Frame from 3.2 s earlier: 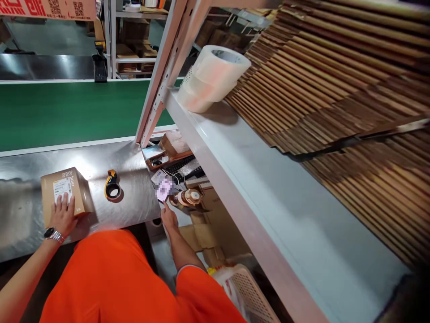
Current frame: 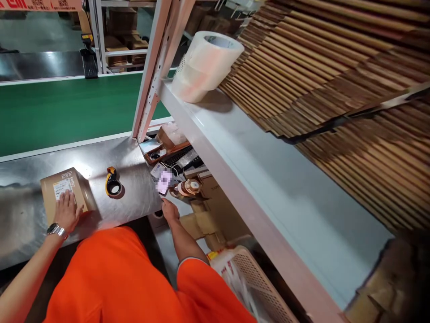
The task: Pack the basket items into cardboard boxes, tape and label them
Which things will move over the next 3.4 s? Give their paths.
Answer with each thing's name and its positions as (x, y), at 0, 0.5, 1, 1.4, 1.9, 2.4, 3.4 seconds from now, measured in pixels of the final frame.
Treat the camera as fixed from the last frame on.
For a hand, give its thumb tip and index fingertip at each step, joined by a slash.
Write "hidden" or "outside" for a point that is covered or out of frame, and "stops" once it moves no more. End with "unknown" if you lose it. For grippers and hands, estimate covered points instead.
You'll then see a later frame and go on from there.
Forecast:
left hand: (80, 204)/(74, 193) (72, 199)/(69, 193) (75, 189)/(66, 180) (74, 190)/(67, 181) (73, 191)/(67, 182) (72, 191)/(66, 182) (38, 236)/(49, 236)

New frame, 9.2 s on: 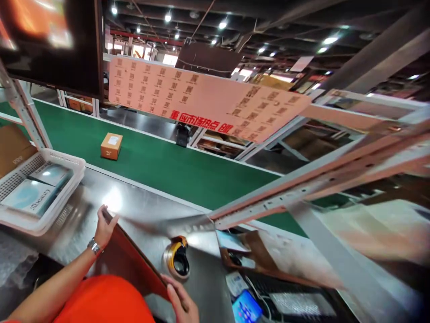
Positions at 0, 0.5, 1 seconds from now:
plain brown cardboard box: (136, 258) (140, 234) (145, 245)
left hand: (116, 214)/(105, 205) (128, 222)/(123, 199) (130, 242)/(133, 224)
right hand: (170, 282)/(162, 277) (175, 246)/(169, 230) (162, 237)/(172, 230)

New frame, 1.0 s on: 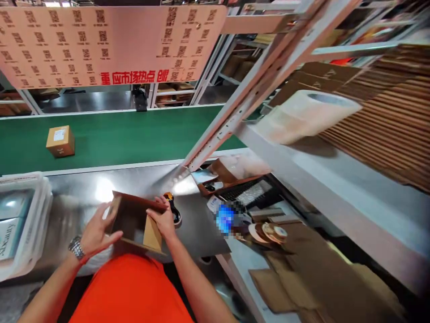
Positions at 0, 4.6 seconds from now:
plain brown cardboard box: (136, 225) (139, 241)
yellow tape dispenser: (173, 211) (147, 229)
left hand: (121, 232)/(119, 213) (119, 216)/(117, 231)
right hand: (148, 210)/(156, 197) (142, 244)/(142, 233)

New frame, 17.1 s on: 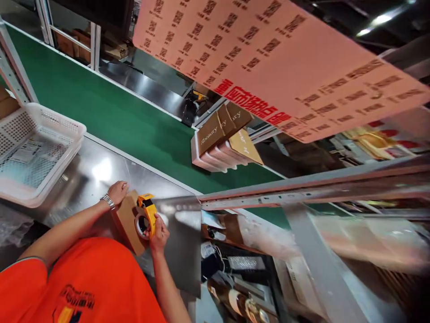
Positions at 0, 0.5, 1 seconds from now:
left hand: (129, 185)/(128, 189) (141, 194)/(132, 202) (121, 191)/(117, 198)
right hand: (159, 217)/(151, 212) (148, 218)/(144, 214) (141, 234)/(143, 224)

